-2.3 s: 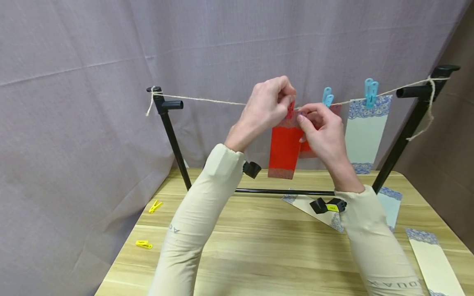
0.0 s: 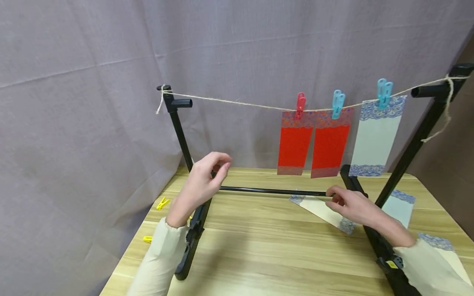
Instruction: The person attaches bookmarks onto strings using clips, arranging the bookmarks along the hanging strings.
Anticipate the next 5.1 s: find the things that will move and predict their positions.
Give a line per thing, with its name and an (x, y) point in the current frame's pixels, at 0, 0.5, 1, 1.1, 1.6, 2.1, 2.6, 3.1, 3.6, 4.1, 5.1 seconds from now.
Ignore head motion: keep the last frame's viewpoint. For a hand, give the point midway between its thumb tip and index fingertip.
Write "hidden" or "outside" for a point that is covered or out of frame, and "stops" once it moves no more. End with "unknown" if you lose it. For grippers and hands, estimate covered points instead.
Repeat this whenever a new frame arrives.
yellow clothespin: (190, 220) (190, 220) (190, 220) (190, 220) (187, 218) (187, 221) (186, 221) (185, 221) (184, 212) (184, 199) (206, 189)
left hand: (238, 164) (213, 182) (201, 195) (200, 198) (194, 216) (195, 222) (195, 223) (191, 223) (191, 215) (195, 198) (218, 187)
right hand: (332, 200) (341, 208) (340, 209) (341, 210) (344, 219) (347, 225) (347, 224) (346, 223) (349, 226) (352, 219) (348, 206)

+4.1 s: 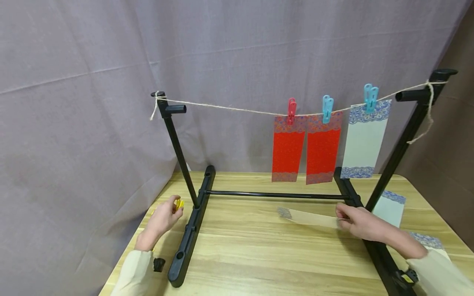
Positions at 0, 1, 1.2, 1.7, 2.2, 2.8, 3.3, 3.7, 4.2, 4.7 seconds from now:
cream bookmark with patterned ends: (312, 219) (315, 216) (315, 222) (297, 204) (290, 197) (274, 184) (265, 165) (263, 158) (264, 155) (263, 150)
yellow clothespin: (179, 204) (201, 192) (210, 186) (224, 167) (228, 144) (244, 108) (258, 93) (262, 97) (261, 101) (262, 114)
left hand: (190, 203) (213, 191) (221, 185) (234, 166) (238, 144) (255, 104) (268, 89) (272, 92) (272, 96) (272, 108)
right hand: (345, 220) (341, 207) (336, 204) (322, 191) (303, 177) (282, 166) (278, 145) (275, 133) (275, 127) (276, 124)

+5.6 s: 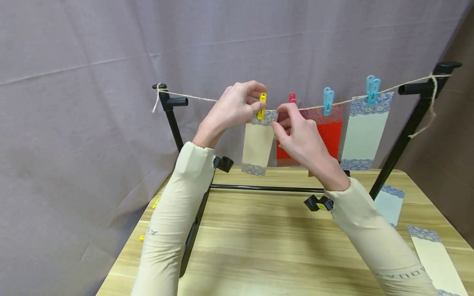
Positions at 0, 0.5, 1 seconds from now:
left hand: (273, 99) (260, 100) (235, 121)
right hand: (282, 119) (300, 143) (329, 168)

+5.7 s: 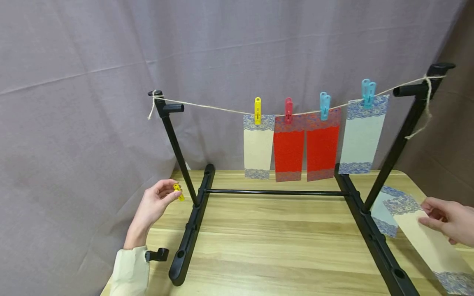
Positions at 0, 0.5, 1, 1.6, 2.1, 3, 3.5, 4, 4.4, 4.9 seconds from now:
cream bookmark with patterned ends: hidden (399, 232) (352, 217) (311, 206) (284, 195) (250, 169) (240, 160) (235, 155) (234, 150) (233, 151)
yellow clothespin: (179, 192) (192, 185) (204, 175) (218, 164) (225, 149) (239, 115) (234, 107) (231, 110) stops
left hand: (189, 188) (201, 182) (211, 175) (224, 161) (230, 145) (248, 106) (243, 96) (242, 100) (241, 105) (246, 105)

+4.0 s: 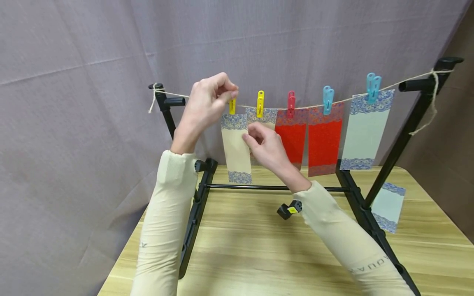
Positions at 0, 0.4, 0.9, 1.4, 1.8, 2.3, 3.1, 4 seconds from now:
left hand: (244, 94) (243, 99) (248, 99) (234, 100) (219, 128) (201, 156) (178, 177) (176, 194)
right hand: (252, 136) (251, 131) (253, 136) (275, 164) (312, 182) (356, 193) (392, 195) (382, 201)

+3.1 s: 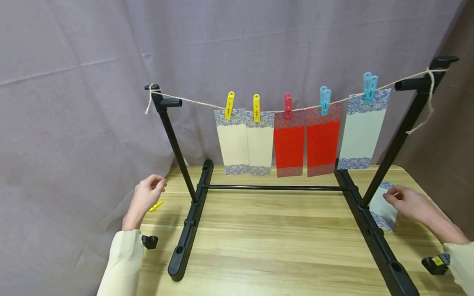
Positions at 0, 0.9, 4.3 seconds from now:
yellow clothespin: (156, 206) hidden (172, 186)
left hand: (174, 181) (172, 198) (179, 177)
right hand: (391, 196) (381, 204) unknown

